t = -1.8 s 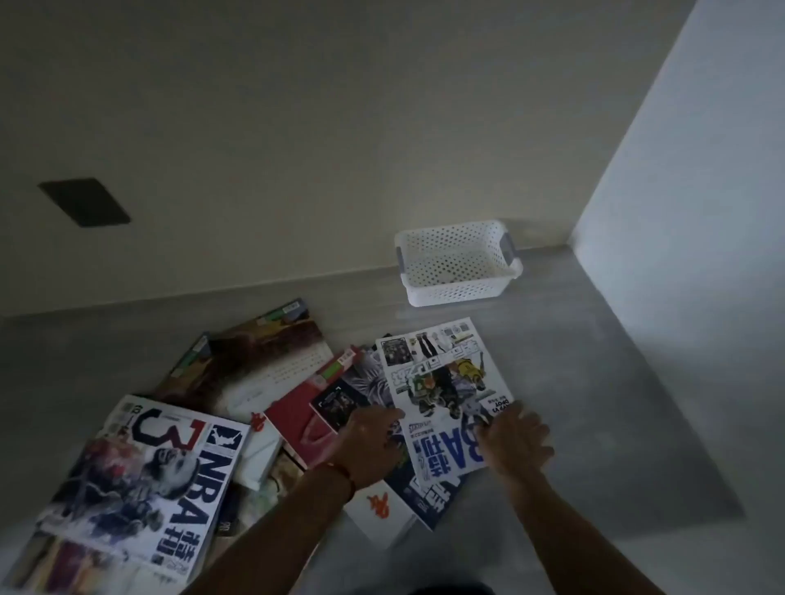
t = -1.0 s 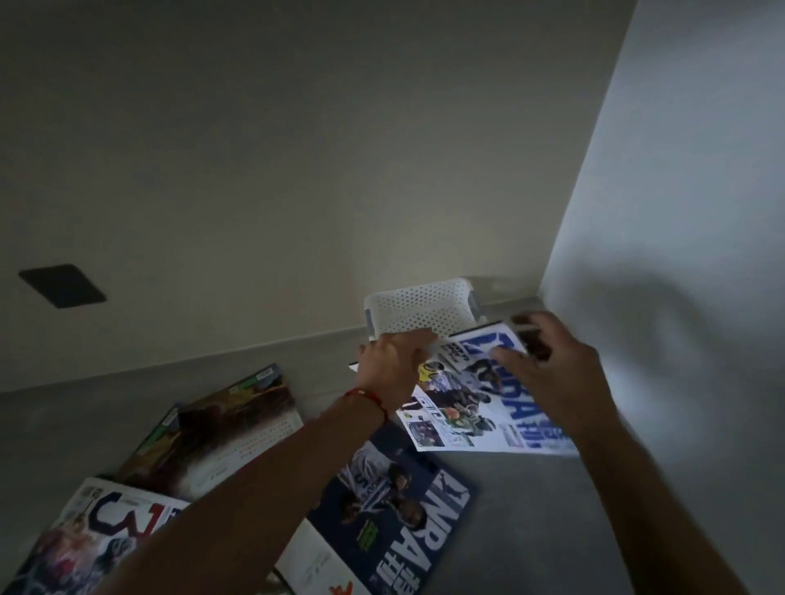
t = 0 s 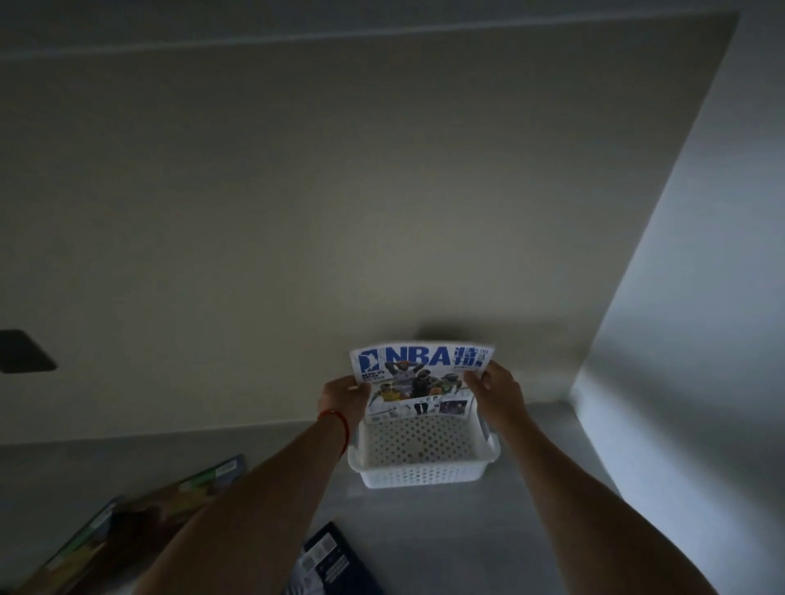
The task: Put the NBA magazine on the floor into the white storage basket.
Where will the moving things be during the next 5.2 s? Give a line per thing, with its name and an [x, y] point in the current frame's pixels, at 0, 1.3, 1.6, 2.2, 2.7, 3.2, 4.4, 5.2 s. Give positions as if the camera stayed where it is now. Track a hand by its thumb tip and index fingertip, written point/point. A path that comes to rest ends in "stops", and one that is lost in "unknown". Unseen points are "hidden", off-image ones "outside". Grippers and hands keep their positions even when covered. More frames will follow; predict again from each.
white NBA magazine with blue title: [420, 379] [392, 379] [392, 379] [392, 379] [392, 379] hidden hidden hidden
dark blue NBA magazine: [399, 478] outside outside outside [400, 489] [412, 366] [411, 372] [396, 384]
left hand: [366, 383]/[370, 381] outside outside outside/[362, 573] [319, 483]/[334, 462] [354, 374]/[351, 385] [349, 428]/[359, 403] outside
right hand: [464, 372]/[463, 370] outside outside outside [484, 504]/[487, 477] [470, 350]/[478, 342] [436, 416]/[431, 417] outside

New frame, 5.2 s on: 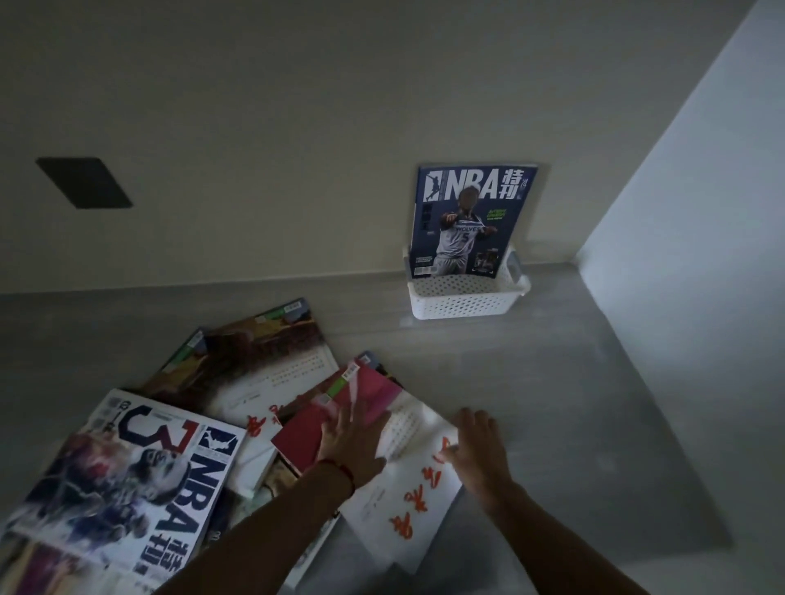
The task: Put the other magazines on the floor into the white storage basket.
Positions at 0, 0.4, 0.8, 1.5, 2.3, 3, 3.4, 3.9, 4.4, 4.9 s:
pink and white magazine: [378, 460] [454, 385] [488, 259] [471, 227] stops
brown and white magazine: hidden [383, 452] [383, 452] [383, 452] [383, 452] [380, 447] [469, 356] [496, 237] [479, 214] [469, 231]
left hand: [383, 455]/[385, 404] [434, 346]/[434, 329] [444, 240]/[447, 235] [426, 219]/[423, 226] [397, 331]/[409, 312] [409, 455]/[397, 385] [424, 326]/[425, 313] [441, 232]/[446, 218] [430, 217]/[428, 230] [429, 231]/[428, 238]
right hand: [436, 451]/[456, 421] [485, 339]/[496, 319] [542, 266]/[539, 246] [520, 219]/[518, 217] [482, 310]/[477, 311] [455, 430]/[456, 427] [509, 320]/[509, 306] [567, 226]/[573, 233] [541, 200]/[541, 204] [524, 220]/[519, 216]

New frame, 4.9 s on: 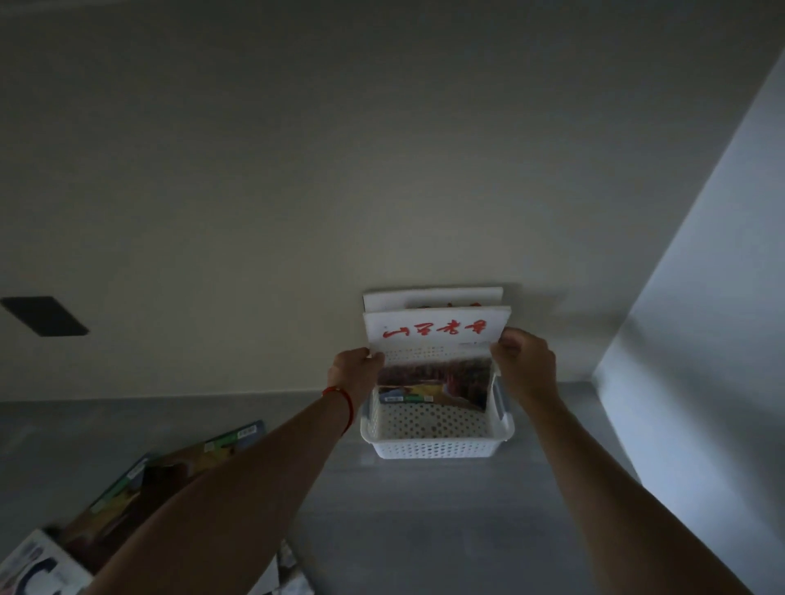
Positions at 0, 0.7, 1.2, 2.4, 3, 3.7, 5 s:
brown and white magazine: [435, 356] [437, 334] [437, 334] [437, 334] [437, 334] [437, 334] hidden
brown and white magazine: [196, 464] [196, 464] [196, 464] [320, 498] [442, 366] [436, 363] [411, 373]
NBA magazine with a large 3: [37, 570] [37, 570] outside outside outside outside outside
left hand: [380, 360]/[383, 366] [245, 567]/[265, 533] outside [271, 482]/[284, 444] [369, 361]/[375, 357] [384, 348]/[372, 345] outside/[122, 579]
right hand: [496, 348]/[491, 341] [361, 538]/[354, 532] outside [309, 519]/[305, 484] [517, 359]/[520, 347] [490, 371]/[487, 344] outside/[188, 593]

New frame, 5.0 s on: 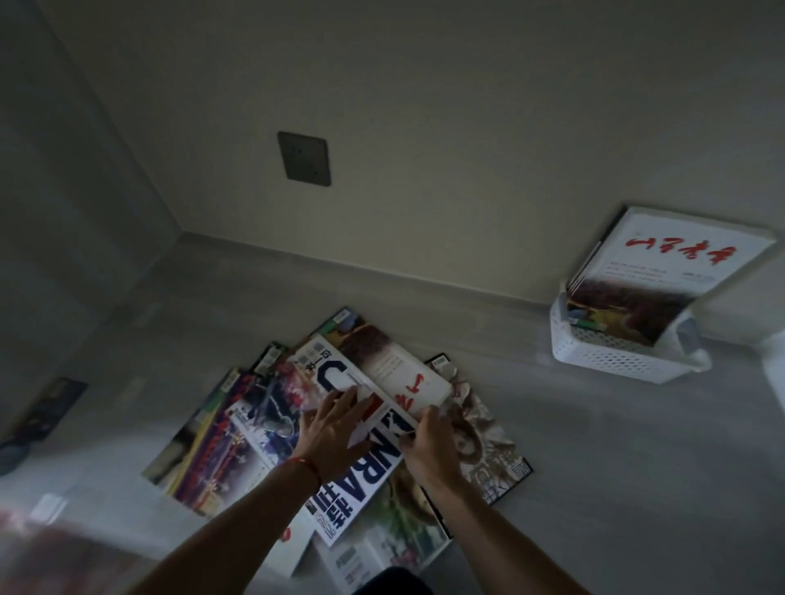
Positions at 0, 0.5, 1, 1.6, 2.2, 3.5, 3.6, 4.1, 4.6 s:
NBA magazine with a large 3: [321, 436] [405, 432] [626, 377] [751, 262] [671, 295] [659, 273] stops
purple and white magazine: [233, 472] [233, 472] [233, 472] [233, 472] [233, 472] [262, 469] [263, 476] [397, 394] [591, 376]
left hand: [369, 442]/[369, 392] [411, 373]/[420, 355] [555, 337]/[567, 339] [662, 241]/[654, 254] [612, 276]/[617, 287] [323, 457]/[342, 421] [337, 451]/[343, 422] [393, 329]/[393, 318] [531, 335]/[522, 324]
right hand: [402, 433]/[419, 415] [469, 373]/[469, 361] [717, 383]/[700, 369] outside [756, 281]/[749, 282] [408, 446]/[414, 432] [406, 445]/[414, 430] [480, 422]/[467, 420] [657, 384]/[655, 368]

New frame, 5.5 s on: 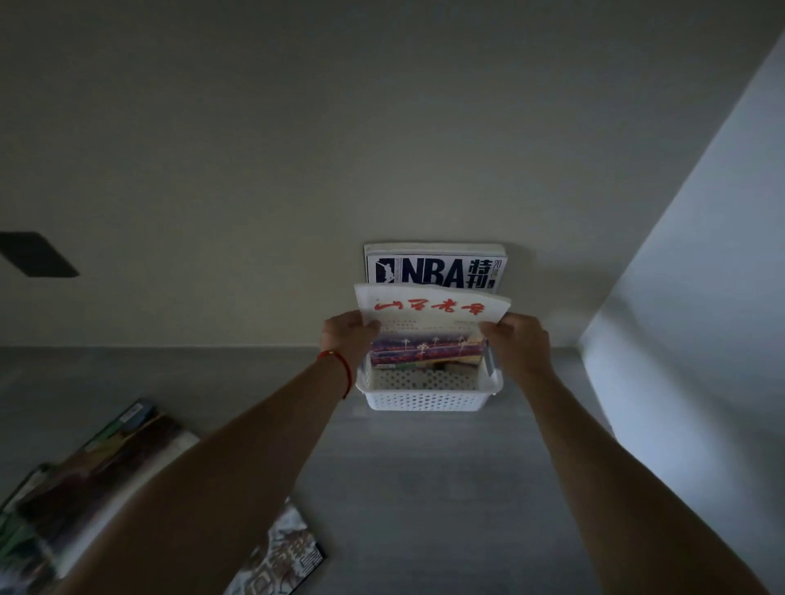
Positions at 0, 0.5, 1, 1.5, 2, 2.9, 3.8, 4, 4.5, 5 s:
purple and white magazine: [428, 328] [429, 311] [423, 311] [423, 311] [423, 311] hidden hidden hidden hidden hidden
brown and white magazine: [104, 485] [104, 485] [104, 485] [106, 523] [189, 558] [411, 341] [430, 313] stops
green and white magazine: hidden hidden hidden [116, 482] [116, 482] [116, 482] [116, 482] [116, 482] [116, 482] [131, 499]
left hand: [377, 328]/[374, 315] [348, 362]/[355, 333] [156, 533]/[169, 491] outside/[162, 540] [209, 479]/[224, 429] [331, 331]/[333, 327] [375, 335]/[362, 316] [319, 399]/[333, 376] [185, 578]/[190, 510] [157, 547]/[180, 512]
right hand: [485, 324]/[486, 321] [469, 358]/[469, 343] [275, 490]/[275, 478] [201, 528]/[222, 522] [265, 500]/[262, 490] [494, 348]/[496, 344] [485, 341]/[487, 308] [451, 389]/[444, 371] [276, 555]/[306, 525] [226, 565]/[239, 530]

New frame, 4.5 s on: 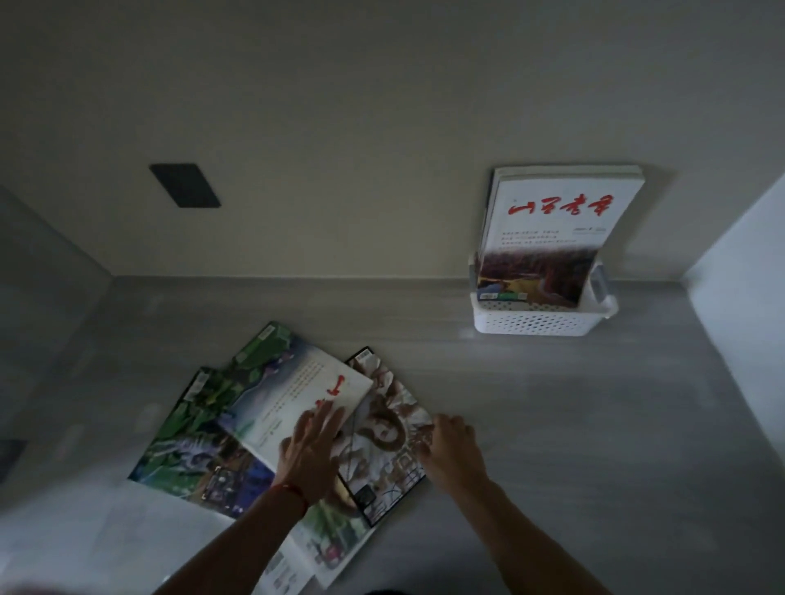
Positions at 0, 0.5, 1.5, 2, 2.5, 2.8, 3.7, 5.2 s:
green and white magazine: [288, 399] [290, 392] [378, 431] [481, 349] [569, 221] [550, 253] [552, 244] [552, 244]
green and white magazine: hidden hidden [282, 373] [282, 373] [282, 373] [282, 373] [295, 402] [429, 334]
left hand: [343, 453]/[339, 404] [319, 429]/[329, 405] [418, 386]/[417, 358] [438, 313]/[441, 298] [498, 218]/[497, 214] [493, 242]/[495, 249] [370, 390]/[372, 371] [387, 276]/[387, 274]
right hand: [417, 441]/[435, 422] [383, 443]/[386, 419] [442, 418]/[435, 405] [543, 384]/[541, 375] [648, 223]/[643, 218] [613, 248]/[611, 243] [511, 364]/[500, 349] [477, 372]/[486, 349]

